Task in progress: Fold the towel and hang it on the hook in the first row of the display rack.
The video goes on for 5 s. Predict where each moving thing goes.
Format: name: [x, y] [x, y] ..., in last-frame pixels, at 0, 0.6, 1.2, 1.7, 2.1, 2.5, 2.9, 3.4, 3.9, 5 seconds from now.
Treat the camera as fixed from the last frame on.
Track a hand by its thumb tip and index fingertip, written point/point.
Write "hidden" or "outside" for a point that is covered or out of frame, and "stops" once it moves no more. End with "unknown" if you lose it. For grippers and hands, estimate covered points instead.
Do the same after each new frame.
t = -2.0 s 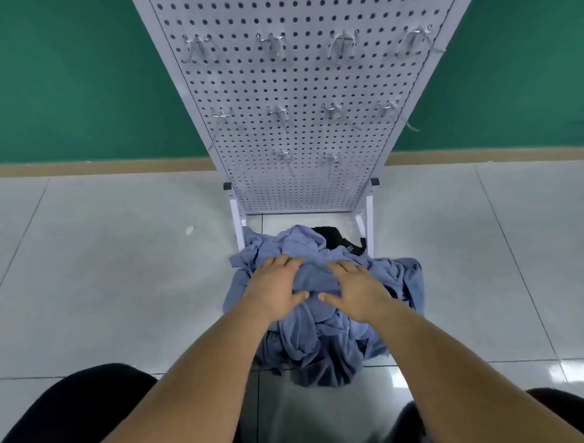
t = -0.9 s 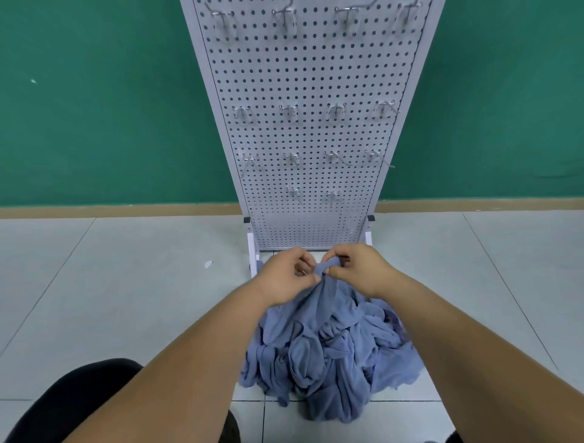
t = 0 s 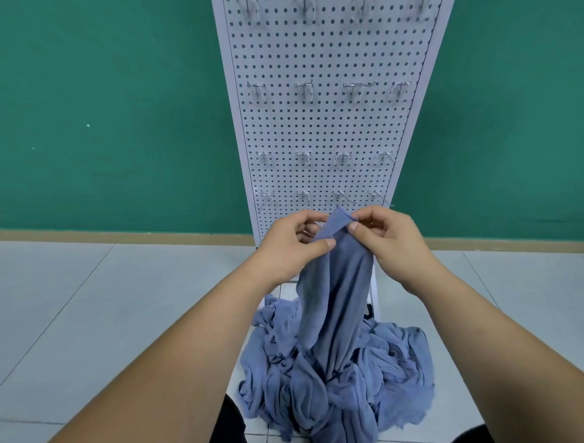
blue towel with printed lettering: [335, 288] [317, 278] [350, 286] [326, 277] [330, 278] [352, 302] [333, 303] [329, 280] [329, 253] [313, 285]
left hand: [331, 242]/[330, 222] [272, 197]/[273, 203] [341, 248]/[343, 248] [279, 222]/[284, 228] [313, 231]/[305, 220] [331, 238]/[334, 228] [342, 246]/[340, 240] [278, 213]/[285, 201] [268, 215]/[272, 216] [262, 229]/[268, 224]
right hand: [350, 227]/[348, 225] [353, 269]/[363, 271] [343, 246]/[349, 240] [386, 273]/[390, 274] [359, 228]/[355, 226] [338, 236]/[343, 233] [341, 248]/[348, 246] [372, 278]/[391, 270] [391, 248]/[397, 254] [384, 254]/[378, 240]

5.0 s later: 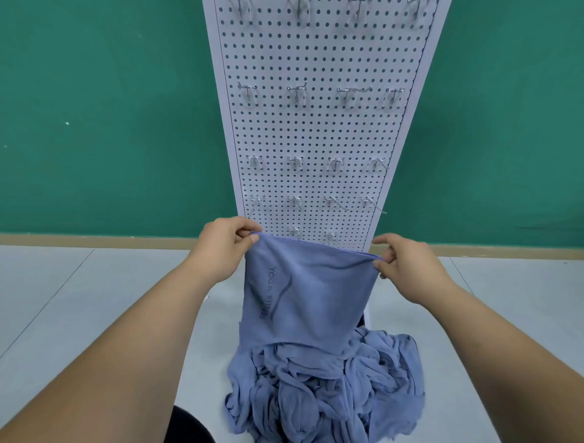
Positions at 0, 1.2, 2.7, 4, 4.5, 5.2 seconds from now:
blue towel with printed lettering: [305, 294] [308, 278] [326, 278] [322, 254] [322, 243] [322, 221]
left hand: [252, 236]/[259, 231] [308, 243]/[311, 243] [307, 224]/[307, 234] [268, 248]/[267, 245] [261, 226]/[257, 231] [307, 243]/[290, 235]
right hand: [377, 262]/[371, 248] [321, 242]/[320, 241] [336, 297]/[332, 274] [376, 261]/[371, 242] [382, 226]/[378, 222] [371, 186]/[362, 165]

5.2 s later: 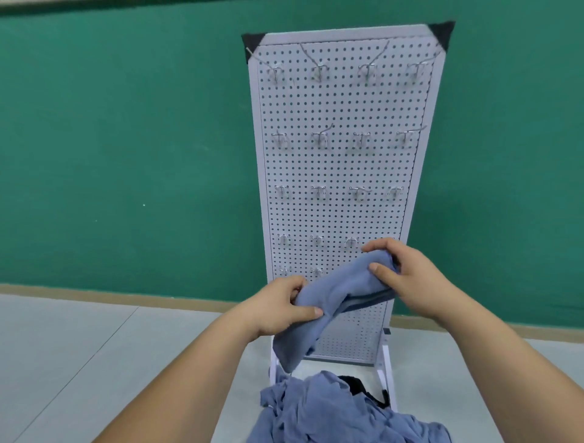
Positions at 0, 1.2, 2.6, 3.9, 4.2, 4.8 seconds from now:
blue towel with printed lettering: [334, 294] [281, 258] [236, 31] [264, 89] [266, 93] [265, 86]
left hand: [322, 312]/[309, 304] [297, 231]/[298, 250] [215, 41]/[222, 37] [257, 122]/[243, 113] [250, 168]/[229, 156] [259, 88]/[240, 77]
right hand: [373, 267]/[364, 251] [307, 268]/[310, 249] [277, 43]/[268, 33] [288, 118]/[295, 107] [302, 173]/[310, 149] [277, 72]/[284, 65]

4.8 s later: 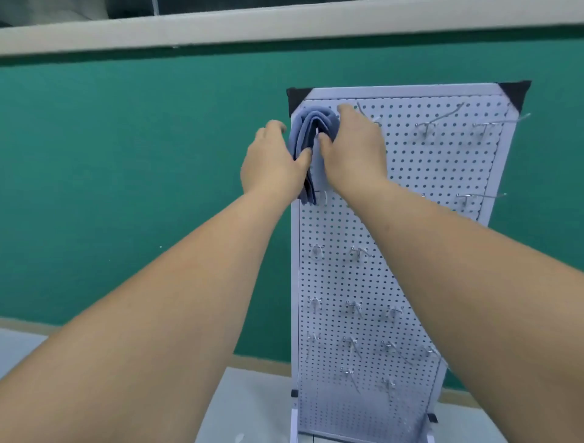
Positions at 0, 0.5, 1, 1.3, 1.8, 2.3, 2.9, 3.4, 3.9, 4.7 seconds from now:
left hand: [306, 147]/[284, 133] [294, 124]/[291, 133] [298, 158]/[298, 158] [299, 177]/[292, 159] [326, 395]/[327, 371] outside outside [394, 438]/[367, 415] [345, 398]/[343, 409] [358, 398]/[347, 416]
right hand: [329, 131]/[336, 123] [333, 134]/[334, 140] [330, 158]/[332, 160] [320, 174]/[337, 151] [373, 384]/[373, 355] outside outside [421, 438]/[418, 420] outside/[409, 421] [400, 413]/[403, 427]

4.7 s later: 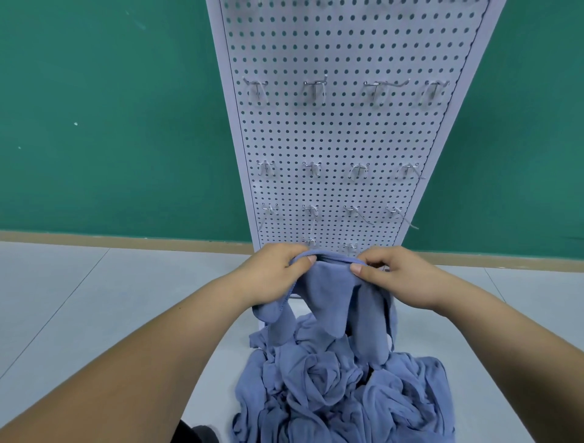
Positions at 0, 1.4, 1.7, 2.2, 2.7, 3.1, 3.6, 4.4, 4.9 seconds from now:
blue towel: [332, 297] [335, 299] [335, 300] [331, 307] [331, 298] [327, 298] [349, 333] [307, 296] [328, 290]
left hand: [311, 257]/[297, 273] [277, 265]/[265, 240] [271, 259]/[270, 232] [261, 275]/[272, 249] [266, 267]/[269, 253] [255, 263]/[257, 263] [344, 280]/[341, 273] [259, 226]/[260, 231] [270, 231]/[266, 235]
right hand: [352, 265]/[354, 278] [404, 253]/[399, 245] [406, 251]/[405, 253] [407, 270]/[404, 254] [409, 264]/[403, 258] [403, 259]/[404, 268] [347, 268]/[352, 263] [388, 297]/[380, 271] [413, 267]/[400, 262]

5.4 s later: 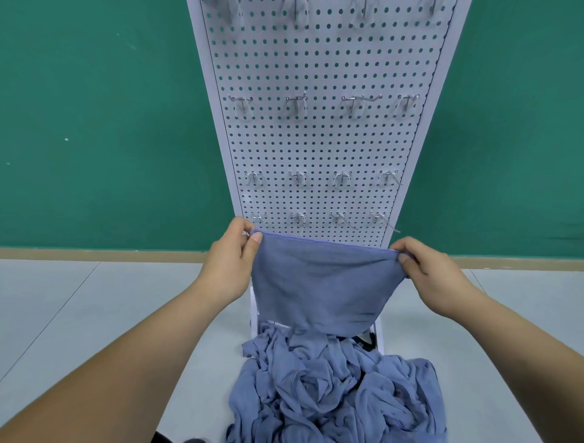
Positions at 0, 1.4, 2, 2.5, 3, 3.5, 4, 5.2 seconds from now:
blue towel: [319, 284] [332, 312] [317, 305] [311, 299] [308, 280] [317, 290] [318, 289] [313, 288]
left hand: [258, 231]/[256, 239] [319, 276]/[319, 252] [322, 284]/[316, 266] [279, 232]/[281, 242] [234, 239]/[233, 256] [250, 254]/[248, 257] [247, 265]/[261, 267] [246, 301]/[250, 291]
right hand: [402, 258]/[393, 262] [339, 264]/[338, 253] [336, 270]/[329, 262] [350, 353]/[345, 334] [377, 276]/[364, 269] [390, 263]/[395, 250] [385, 275]/[372, 268] [358, 251]/[346, 240]

